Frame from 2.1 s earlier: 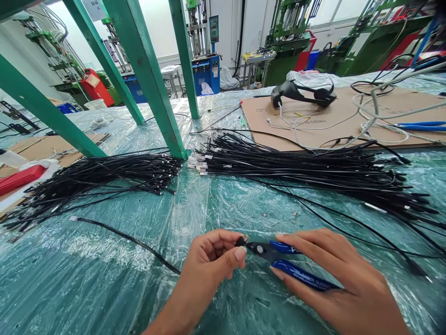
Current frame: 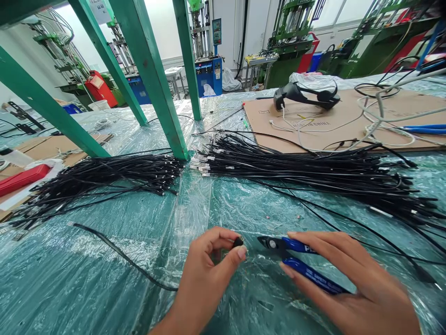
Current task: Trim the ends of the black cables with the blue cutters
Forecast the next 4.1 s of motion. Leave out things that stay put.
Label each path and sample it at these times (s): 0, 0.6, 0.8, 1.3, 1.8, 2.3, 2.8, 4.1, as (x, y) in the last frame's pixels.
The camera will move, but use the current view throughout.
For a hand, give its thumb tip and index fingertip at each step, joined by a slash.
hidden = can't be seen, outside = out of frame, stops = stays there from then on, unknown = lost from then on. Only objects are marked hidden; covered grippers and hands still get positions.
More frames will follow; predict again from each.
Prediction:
blue-handled cutters: (295, 255) (285, 258) stops
black cable: (155, 281) (138, 274) stops
left hand: (248, 243)/(241, 244) (249, 243)/(244, 244) (252, 244)/(246, 247) (255, 246)/(247, 247) (254, 245)/(250, 244) stops
right hand: (289, 263)/(289, 238) (282, 262)/(280, 240) (280, 262)/(279, 240) (279, 262)/(277, 241) (280, 265)/(278, 242) (280, 261)/(278, 240) (279, 263)/(277, 241) (281, 267)/(278, 243)

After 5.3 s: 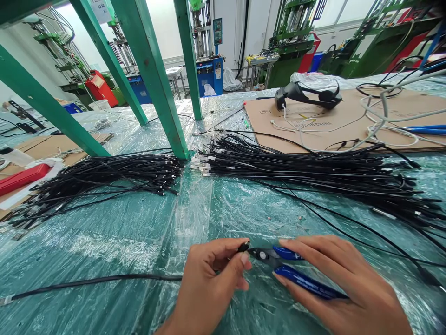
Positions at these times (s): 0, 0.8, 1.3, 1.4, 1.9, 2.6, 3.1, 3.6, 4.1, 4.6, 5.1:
left hand: (251, 250)/(253, 242) (253, 252)/(255, 243) (249, 250)/(252, 241) (249, 249)/(251, 241) (253, 247)/(252, 244) (253, 247)/(255, 244) (254, 248)/(254, 247) (257, 249)/(255, 247) (253, 248)/(255, 245) (259, 247)/(256, 245) (258, 242)/(257, 245)

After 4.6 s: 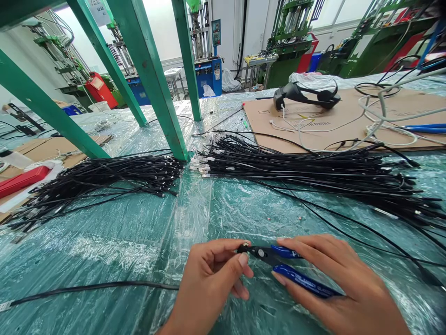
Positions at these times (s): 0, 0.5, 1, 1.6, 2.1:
left hand: (258, 248)/(255, 246) (257, 244)/(256, 246) (257, 243)/(261, 245) (252, 240)/(260, 242) (253, 241)/(261, 241)

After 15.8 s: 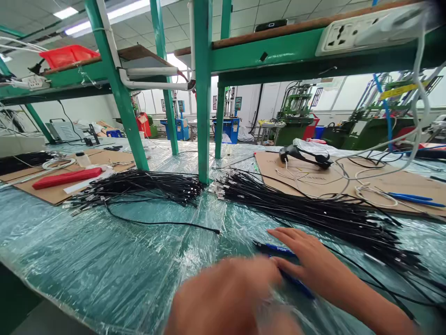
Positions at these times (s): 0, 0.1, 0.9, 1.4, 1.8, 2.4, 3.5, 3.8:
black cable: (159, 223) (159, 223) (172, 229) (180, 229) (188, 234) (195, 249) stops
right hand: (276, 258)/(268, 234) (275, 259)/(271, 231) (283, 258)/(278, 245) (283, 262)/(273, 245) (289, 273)/(275, 254) (278, 260)/(272, 245) (279, 267)/(272, 250) (280, 268)/(272, 251)

